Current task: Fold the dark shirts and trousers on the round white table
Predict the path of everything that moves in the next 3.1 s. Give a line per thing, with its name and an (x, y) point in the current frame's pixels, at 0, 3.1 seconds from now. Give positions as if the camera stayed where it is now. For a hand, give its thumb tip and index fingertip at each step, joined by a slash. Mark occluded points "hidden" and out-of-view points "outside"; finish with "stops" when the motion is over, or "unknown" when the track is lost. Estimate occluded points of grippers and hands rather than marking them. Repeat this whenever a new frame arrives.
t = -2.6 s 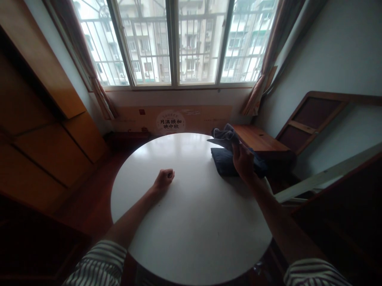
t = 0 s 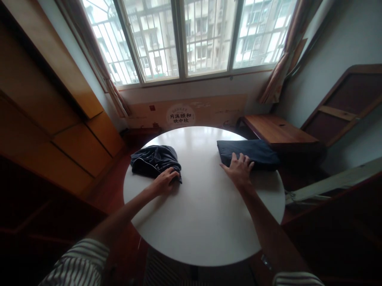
navy blue garment: (248, 152) (160, 172)
left hand: (174, 183)/(180, 180) (166, 109)/(168, 117)
right hand: (221, 160)/(230, 154) (214, 158)/(217, 169)

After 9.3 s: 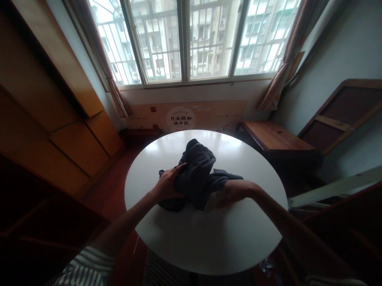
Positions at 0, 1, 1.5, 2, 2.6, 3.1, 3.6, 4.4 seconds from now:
dark grey polo shirt with white trim: (196, 165) (183, 172) (164, 154) (156, 148) (159, 147) (155, 144) stops
black garment: (173, 202) (171, 204) (152, 168) (147, 162) (149, 163) (151, 161) (152, 161) (147, 158)
dark trousers: (226, 180) (217, 185) (185, 171) (178, 163) hidden hidden hidden hidden
left hand: (183, 194)/(185, 163) (175, 195)/(166, 168) (153, 153)/(155, 153) (147, 144)/(147, 139) (147, 145)/(147, 140) unknown
right hand: (223, 207)/(219, 199) (192, 196)/(194, 166) (160, 171)/(175, 152) (154, 168)/(165, 145) (175, 168)/(176, 149) (171, 148)/(168, 141) (167, 164)/(167, 150) (185, 185)/(180, 176)

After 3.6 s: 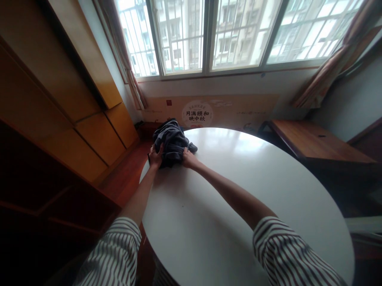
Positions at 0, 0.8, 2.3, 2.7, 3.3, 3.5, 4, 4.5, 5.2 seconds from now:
dark grey polo shirt with white trim: (172, 141) (170, 141) (234, 187) (236, 190) (232, 188) (211, 169) (212, 192) (233, 180) (233, 209)
left hand: (162, 145)/(158, 144) (158, 129)/(155, 136) (223, 190)/(219, 186) (233, 186)/(223, 173) (228, 178)/(223, 173) (214, 162)/(210, 159) (224, 209)/(226, 206) (185, 170)/(177, 178) (161, 186)/(163, 185)
right hand: (183, 165)/(184, 149) (204, 193)/(198, 182) (244, 168)/(245, 166) (243, 170)/(242, 167) (254, 166)/(254, 170) (250, 173)/(250, 180) (228, 226)/(219, 188) (286, 181)/(277, 183) (344, 239)/(334, 235)

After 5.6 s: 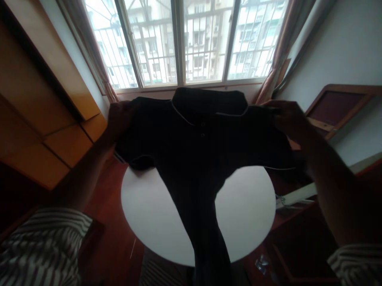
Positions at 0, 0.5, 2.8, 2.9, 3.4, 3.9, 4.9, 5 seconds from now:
dark grey polo shirt with white trim: (197, 151) (195, 169) (200, 200) (200, 199) (197, 201) (147, 113) (150, 147) (150, 147)
left hand: (136, 104)/(135, 112) (185, 173)/(185, 171) (177, 159)/(176, 157) (175, 159)/(176, 158) (183, 186)/(187, 178) (124, 106)/(120, 100) (189, 190)/(189, 169) (188, 192)/(189, 170)
right hand: (261, 114)/(257, 114) (208, 181)/(208, 180) unknown

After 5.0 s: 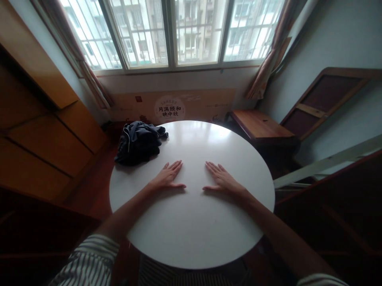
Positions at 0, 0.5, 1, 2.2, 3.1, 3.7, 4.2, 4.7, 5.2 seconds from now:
dark grey polo shirt with white trim: (139, 140) (139, 140) (139, 140) (140, 139) (192, 173) (201, 181) (195, 196) (201, 190) (198, 161)
left hand: (185, 187)/(184, 164) (185, 188)/(184, 164) (185, 188)/(182, 164) (135, 129)/(130, 135) (222, 225)/(224, 229) (182, 182)/(175, 185) (189, 155)/(190, 150) (153, 148)/(156, 144) (187, 140)/(185, 135)
right hand: (203, 189)/(204, 164) (203, 189)/(204, 165) (203, 189)/(204, 164) (211, 172)/(211, 174) (209, 177)/(204, 164) (213, 170)/(213, 167) (212, 180)/(211, 160) (266, 161)/(254, 154) (212, 139)/(213, 133)

